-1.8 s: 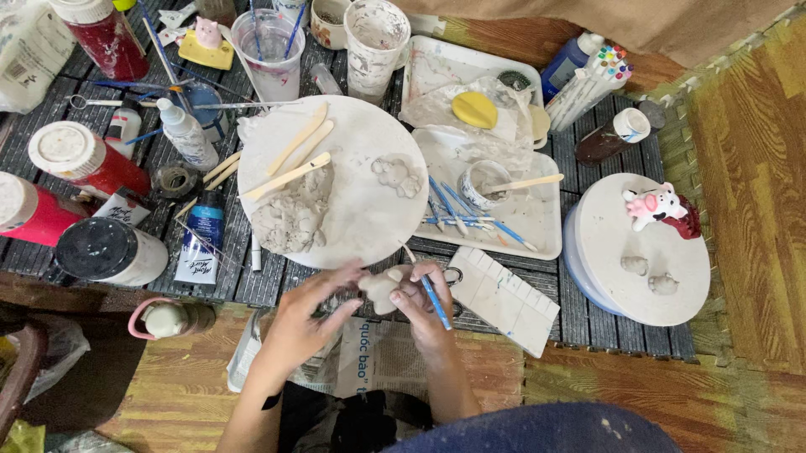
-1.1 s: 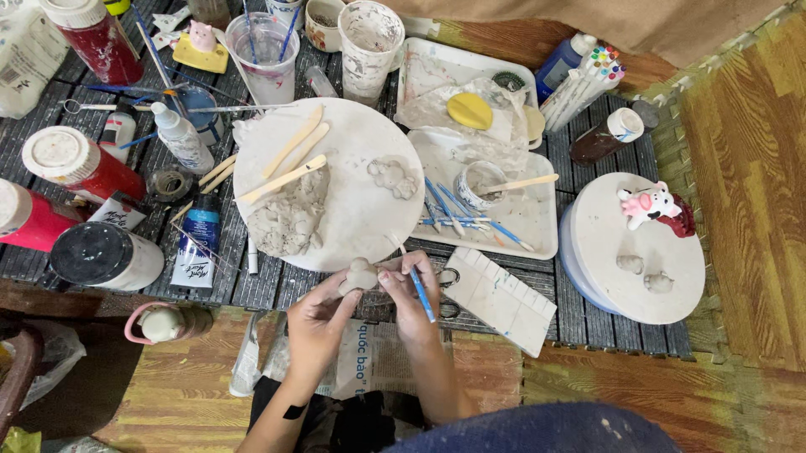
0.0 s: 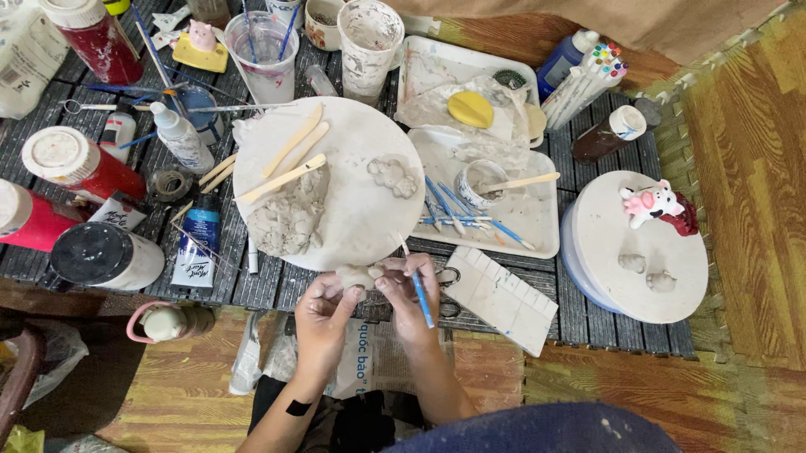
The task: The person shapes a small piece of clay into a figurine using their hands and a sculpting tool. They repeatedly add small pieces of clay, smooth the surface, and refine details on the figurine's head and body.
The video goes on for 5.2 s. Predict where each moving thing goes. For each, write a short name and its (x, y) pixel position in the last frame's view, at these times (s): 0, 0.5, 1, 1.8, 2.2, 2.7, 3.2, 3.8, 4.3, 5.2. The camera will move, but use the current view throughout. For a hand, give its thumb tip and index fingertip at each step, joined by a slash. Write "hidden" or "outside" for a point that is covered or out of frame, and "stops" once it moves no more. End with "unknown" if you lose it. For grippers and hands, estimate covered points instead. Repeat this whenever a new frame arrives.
small grey clay figurine: (358, 278) (355, 281) (356, 281) (363, 285) (360, 283) (366, 287) (370, 289) (360, 278) (372, 284) (364, 279)
light blue sculpting tool: (419, 288) (408, 313) (414, 308) (424, 278) (423, 278) (424, 278) (421, 279) (415, 291) (423, 283) (419, 299)
left hand: (358, 290)/(353, 278) (351, 291)/(354, 276) (355, 290)/(356, 275) (368, 300)/(362, 278) (364, 294)/(357, 272) (372, 300)/(355, 268) (375, 300)/(360, 272) (367, 292)/(345, 262) (375, 298)/(360, 274) (368, 294)/(348, 257)
right hand: (381, 282)/(403, 270) (380, 285)/(392, 292) (386, 293)/(404, 294) (387, 276)/(409, 265) (387, 284)/(408, 271) (384, 275)/(406, 268) (387, 277)/(404, 269) (391, 283)/(395, 280) (386, 272)/(402, 272) (383, 290)/(391, 287)

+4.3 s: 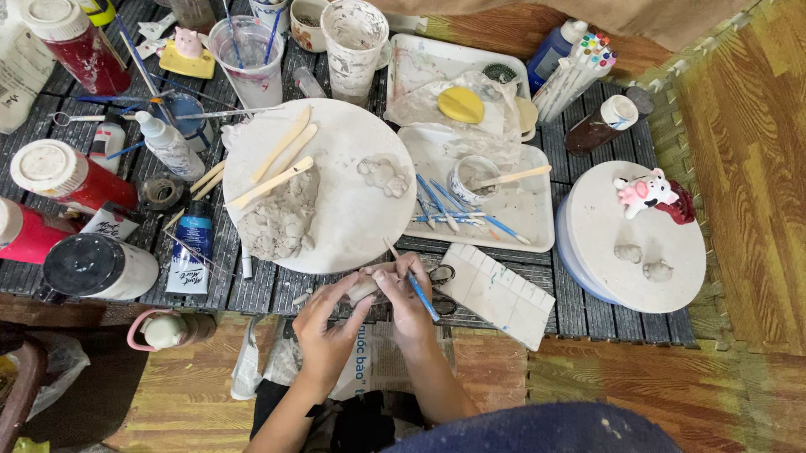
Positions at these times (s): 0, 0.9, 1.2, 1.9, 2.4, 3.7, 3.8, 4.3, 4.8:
small grey clay figurine: (365, 286) (358, 281) (374, 262) (365, 244) (359, 237) (359, 249) stops
light blue sculpting tool: (416, 283) (411, 299) (427, 279) (433, 254) (387, 179) (330, 148) stops
left hand: (369, 300)/(353, 276) (362, 296)/(341, 259) (376, 301)/(330, 243) (373, 271)/(349, 208) (318, 338)/(315, 323) (340, 266)/(327, 240) (354, 278)/(348, 242) (348, 266)/(346, 237) (314, 280)/(302, 269)
right hand: (379, 273)/(396, 273) (376, 291)/(384, 288) (391, 266)/(408, 268) (407, 245)/(419, 245) (389, 179)/(377, 163) (353, 272)/(374, 262) (357, 270)/(373, 259) (360, 268)/(372, 250) (419, 223)/(420, 213)

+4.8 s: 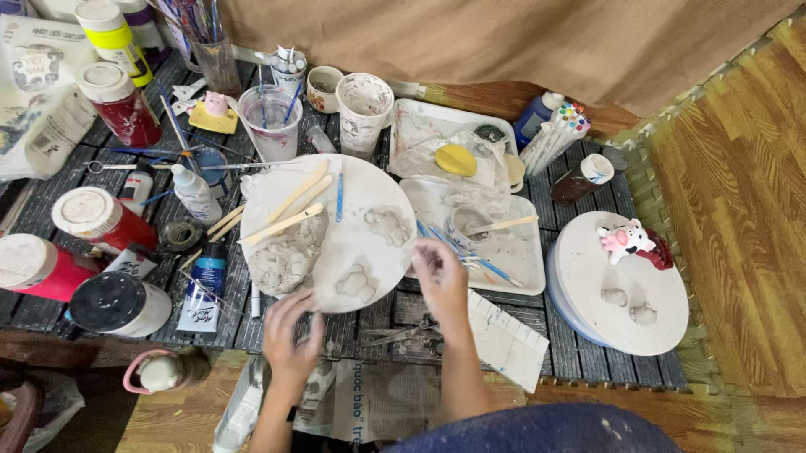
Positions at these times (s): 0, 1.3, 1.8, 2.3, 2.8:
dark blue paintbrush: (292, 103) (448, 252) (399, 284) (408, 270) (417, 265)
left hand: (316, 312)/(307, 300) (334, 304)/(323, 291) (360, 302)/(324, 277) stops
right hand: (415, 258)/(416, 248) (512, 230)/(506, 231) (437, 282)/(430, 282) (448, 266)/(444, 266) (462, 258)/(455, 259)

